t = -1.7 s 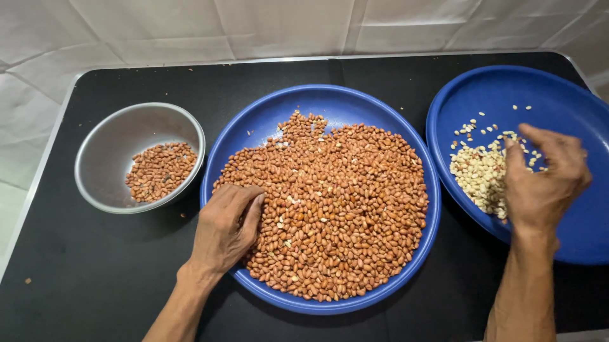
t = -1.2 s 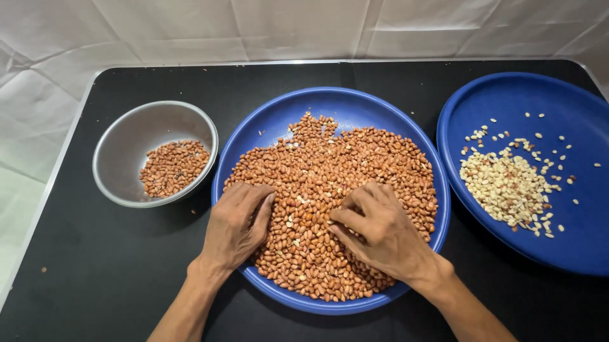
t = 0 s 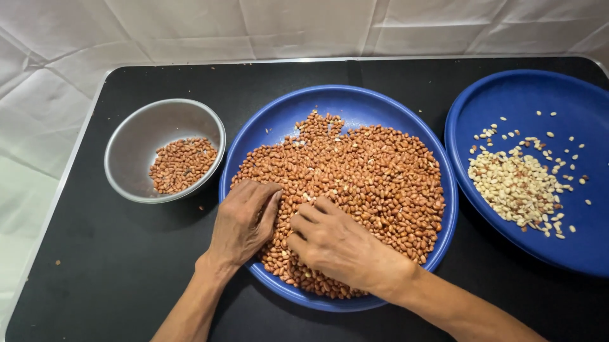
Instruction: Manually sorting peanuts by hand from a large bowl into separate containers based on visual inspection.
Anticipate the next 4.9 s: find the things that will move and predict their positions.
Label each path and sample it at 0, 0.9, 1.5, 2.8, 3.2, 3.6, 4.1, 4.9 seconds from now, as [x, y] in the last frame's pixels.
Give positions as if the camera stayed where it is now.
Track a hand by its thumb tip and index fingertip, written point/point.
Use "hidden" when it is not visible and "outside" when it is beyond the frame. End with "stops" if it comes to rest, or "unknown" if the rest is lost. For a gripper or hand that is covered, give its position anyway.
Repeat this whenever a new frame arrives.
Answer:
right hand: [299, 237]/[304, 241] [353, 214]/[358, 221] [296, 222]/[301, 220] [515, 190]/[515, 185] [395, 245]/[387, 240] [305, 268]/[313, 275] [483, 206]/[486, 196] [284, 248]/[293, 253]

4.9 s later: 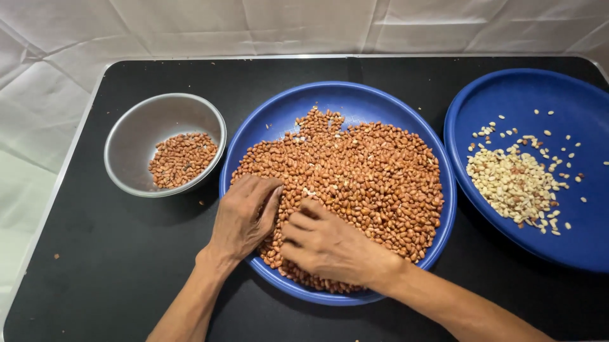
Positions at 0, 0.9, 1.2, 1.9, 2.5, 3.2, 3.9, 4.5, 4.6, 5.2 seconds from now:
pale skinless peanut: [306, 191] [306, 191] [306, 191] [306, 191] [306, 191] [306, 191] hidden hidden hidden [358, 189]
right hand: [286, 243]/[295, 247] [399, 199]/[394, 190] [391, 197]/[385, 189] [456, 170]/[457, 157] [318, 191]/[304, 193] [339, 193]/[327, 187] [326, 180]/[305, 180] [318, 184]/[299, 187] [318, 183]/[301, 187] [365, 187]/[360, 191]

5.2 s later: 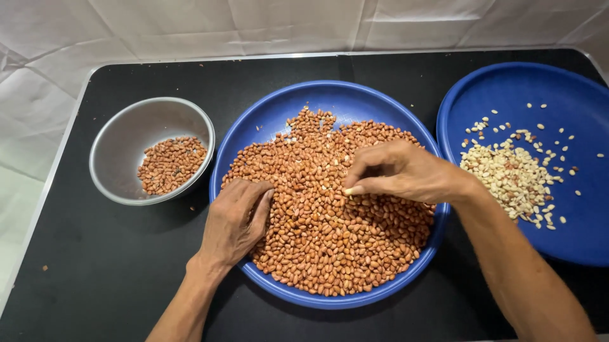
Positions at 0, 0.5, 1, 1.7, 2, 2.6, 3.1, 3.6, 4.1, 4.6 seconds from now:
pale skinless peanut: [348, 191] [512, 164] hidden hidden hidden hidden hidden hidden hidden hidden
left hand: [269, 194]/[276, 188] [271, 193]/[272, 188] [271, 193]/[272, 188] [290, 215]/[288, 208] [313, 239]/[310, 235] [301, 230]/[298, 230] [320, 235]/[319, 232] [338, 241]/[329, 238] [229, 188]/[236, 185] [330, 231]/[325, 226]
right hand: [355, 189]/[350, 193] [512, 164]/[509, 161] [440, 196]/[431, 189] [367, 205]/[358, 177] stops

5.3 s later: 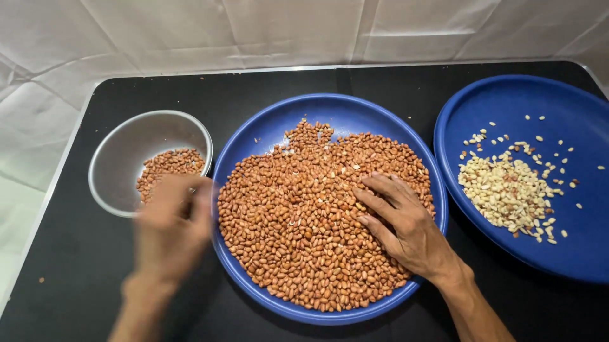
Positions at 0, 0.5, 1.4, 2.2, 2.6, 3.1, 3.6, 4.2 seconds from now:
left hand: [208, 190]/[209, 188] [317, 228]/[314, 222] [167, 172]/[172, 157] [321, 227]/[315, 222] [165, 161]/[165, 155] [320, 240]/[312, 243] [173, 171]/[176, 166] [253, 204]/[255, 200]
right hand: [363, 219]/[354, 192] [360, 221]/[350, 191] [361, 219]/[351, 190] [361, 219]/[351, 192] [360, 219]/[351, 191] [360, 219]/[351, 191] [362, 219]/[352, 191] [295, 227]/[269, 226]

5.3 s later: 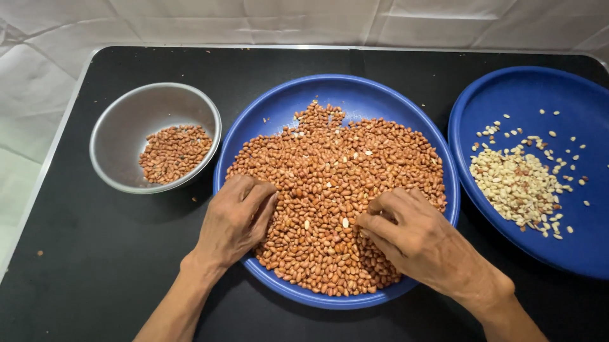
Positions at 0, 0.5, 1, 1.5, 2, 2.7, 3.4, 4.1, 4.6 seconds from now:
pale peanut half: [306, 224] [376, 206] [449, 187] hidden hidden hidden hidden hidden hidden
left hand: [275, 194]/[273, 194] [273, 194]/[273, 192] [274, 195]/[274, 193] [303, 214]/[300, 208] [308, 219]/[305, 215] [334, 237]/[333, 233] [327, 229]/[326, 226] [329, 233]/[323, 231] [340, 236]/[334, 233]
right hand: [365, 228]/[359, 220] [314, 221]/[314, 229] [447, 194]/[451, 186] [350, 228]/[348, 218] [365, 226]/[364, 217] [444, 201]/[438, 204] [346, 226]/[343, 226] [460, 192]/[463, 182] [483, 190]/[498, 180]

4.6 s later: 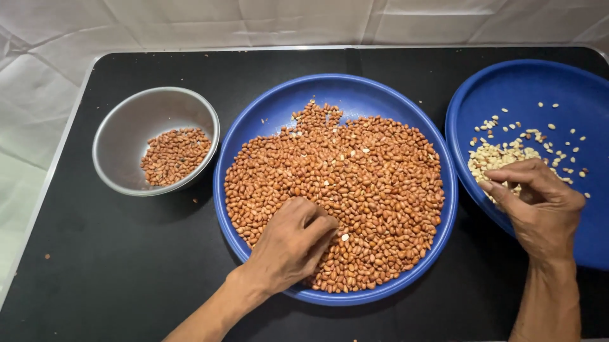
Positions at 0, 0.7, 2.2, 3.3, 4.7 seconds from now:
left hand: [338, 232]/[331, 228] [325, 220]/[323, 215] [298, 205]/[296, 200] [294, 180]/[291, 177] [285, 185]/[284, 184]
right hand: [480, 183]/[494, 173] [349, 228]/[350, 235] [360, 235]/[362, 227] [331, 192]/[326, 188] [352, 186]/[348, 182]

